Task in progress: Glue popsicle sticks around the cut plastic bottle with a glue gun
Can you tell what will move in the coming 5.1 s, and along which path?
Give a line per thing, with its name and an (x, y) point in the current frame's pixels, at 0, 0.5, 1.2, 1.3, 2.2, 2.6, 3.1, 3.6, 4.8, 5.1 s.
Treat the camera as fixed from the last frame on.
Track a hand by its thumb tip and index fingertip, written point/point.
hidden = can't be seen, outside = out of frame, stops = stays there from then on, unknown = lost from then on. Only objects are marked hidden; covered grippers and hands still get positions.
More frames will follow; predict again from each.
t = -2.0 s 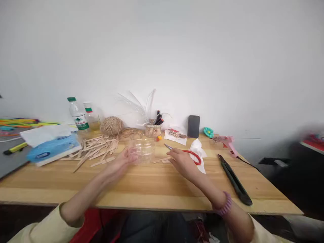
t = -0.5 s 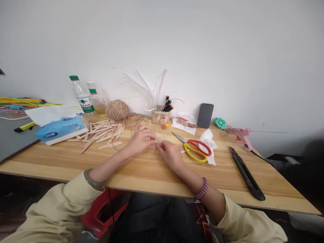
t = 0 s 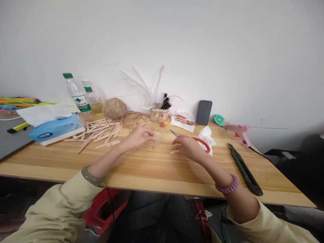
wooden popsicle stick: (175, 152) (172, 152) (167, 151) (166, 150) (147, 140) (143, 142) (148, 143) (149, 142) (151, 143) (152, 142)
right hand: (177, 146)/(172, 147) (173, 151)/(172, 151) (173, 149)/(172, 152) (174, 148)/(172, 151) (166, 130)/(165, 131) (160, 133)/(158, 135) stops

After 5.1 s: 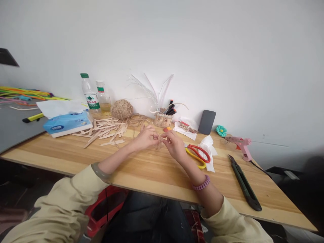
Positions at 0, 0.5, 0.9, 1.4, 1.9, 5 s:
cut clear plastic bottle: (157, 140) (161, 144) (161, 144) (162, 145) (163, 145) (173, 138)
wooden popsicle stick: (157, 146) (162, 150) (162, 152) (163, 153) (163, 153) hidden
wooden popsicle stick: (160, 144) (164, 150) (165, 152) (165, 153) (166, 153) hidden
left hand: (161, 141)/(157, 143) (164, 147)/(161, 151) (164, 148)/(163, 151) (166, 148)/(161, 151) (168, 150)/(161, 151) (163, 122)/(161, 114)
right hand: (163, 139)/(160, 138) (163, 146)/(163, 146) (164, 146)/(165, 148) (164, 146)/(166, 149) (163, 146)/(166, 148) (179, 142)/(179, 147)

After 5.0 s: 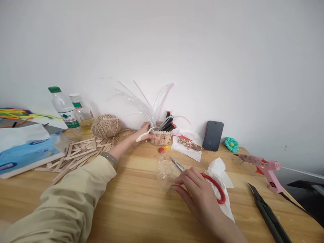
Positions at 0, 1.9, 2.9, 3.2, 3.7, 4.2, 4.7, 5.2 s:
cut clear plastic bottle: (168, 173) (167, 176) (165, 232) (167, 227) (167, 188) (160, 199) (160, 199) (160, 196)
wooden popsicle stick: hidden hidden hidden outside outside (157, 224) (153, 198) (157, 198)
wooden popsicle stick: hidden hidden hidden outside (171, 205) (167, 210) (166, 209) (166, 206)
left hand: (157, 139)/(154, 128) (156, 148)/(163, 148) outside outside/(145, 204) outside (135, 223)/(139, 230) (151, 198)/(153, 198) (158, 196)/(162, 196)
right hand: (176, 182)/(177, 188) (177, 183)/(177, 188) outside outside (177, 203)/(178, 208) (179, 197)/(171, 185) (177, 194)/(170, 184) (172, 194)/(166, 190)

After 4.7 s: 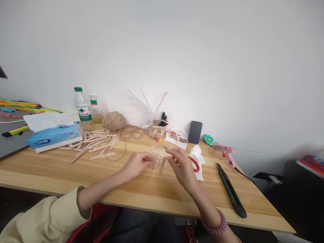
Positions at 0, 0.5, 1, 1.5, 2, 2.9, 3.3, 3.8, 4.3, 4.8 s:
cut clear plastic bottle: (159, 160) (158, 160) (157, 160) (157, 157) (157, 156) (158, 157) (160, 156) (159, 155) (161, 155) (152, 149)
wooden popsicle stick: (153, 163) (156, 165) (156, 165) hidden hidden hidden hidden hidden hidden (152, 148)
wooden popsicle stick: (163, 165) (162, 165) (161, 165) (161, 164) (161, 164) (161, 164) (167, 159) (167, 155) stops
left hand: (152, 163)/(153, 164) (156, 163)/(159, 164) (156, 162)/(159, 163) (159, 161)/(156, 156) (163, 161)/(158, 162) (163, 160)/(160, 162) (159, 161)/(160, 160) (161, 156)/(163, 160) (161, 155)/(164, 158) (158, 148)/(163, 150)
right hand: (169, 157)/(165, 152) (166, 158)/(162, 157) (163, 158)/(160, 157) (164, 157)/(160, 159) (163, 157)/(160, 158) (165, 157)/(164, 159) (175, 155)/(177, 157) (173, 152)/(175, 156) (171, 153)/(173, 153) (173, 152)/(175, 155)

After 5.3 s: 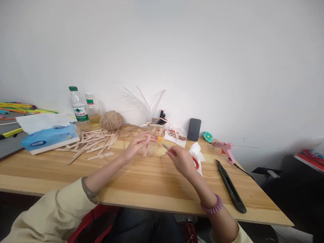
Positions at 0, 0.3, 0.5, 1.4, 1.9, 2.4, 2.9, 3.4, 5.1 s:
cut clear plastic bottle: (148, 146) (149, 146) (149, 147) (146, 148) (154, 156) (153, 158) (155, 154) stops
wooden popsicle stick: (147, 146) (142, 142) (137, 139) (146, 130) (159, 154) (158, 156) (159, 155) stops
wooden popsicle stick: (165, 154) (167, 152) (167, 151) (158, 142) (161, 146) (165, 147) (167, 157) (158, 173) (148, 164)
pink glue gun: (226, 148) (226, 148) (226, 148) (226, 148) (226, 148) (226, 148) (226, 148) (226, 148) (238, 146)
left hand: (150, 140)/(157, 142) (142, 132)/(149, 135) (136, 129)/(143, 132) (140, 133)/(147, 131) (147, 149)/(150, 146) (151, 152)/(154, 153) (151, 151)/(156, 147) (159, 167)/(158, 159) (146, 163)/(146, 164)
right hand: (168, 152)/(168, 155) (170, 148)/(170, 152) (171, 147)/(170, 150) (156, 145)/(156, 137) (165, 143)/(161, 137) (165, 150)/(166, 134) (164, 158)/(166, 158) (154, 173)/(155, 175) (230, 147)/(232, 149)

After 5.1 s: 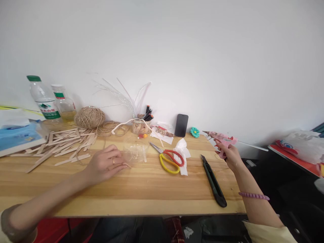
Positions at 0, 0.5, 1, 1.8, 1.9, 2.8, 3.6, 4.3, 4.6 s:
wooden popsicle stick: (127, 165) (153, 175) (151, 172) (148, 168) stops
pink glue gun: (222, 140) (215, 131) (235, 133) (236, 136) (233, 136) (241, 137) (240, 137) (235, 137) (234, 136)
crumpled white tissue: (181, 154) (181, 154) (186, 152) (186, 135) (186, 134) (198, 138) (196, 136) stops
left hand: (125, 164)/(126, 165) (149, 173)/(149, 175) (178, 158)/(179, 160) (187, 130)/(189, 128) (187, 130)/(190, 128) (194, 134)/(192, 134) (164, 128)/(165, 131) (158, 126)/(157, 129) (159, 123)/(158, 125)
right hand: (214, 141)/(216, 143) (208, 132)/(207, 135) (225, 133)/(224, 136) (227, 135)/(227, 139) (224, 135)/(222, 139) (229, 134)/(229, 139) (228, 136)/(231, 138) (224, 136)/(226, 139) (223, 136)/(226, 138)

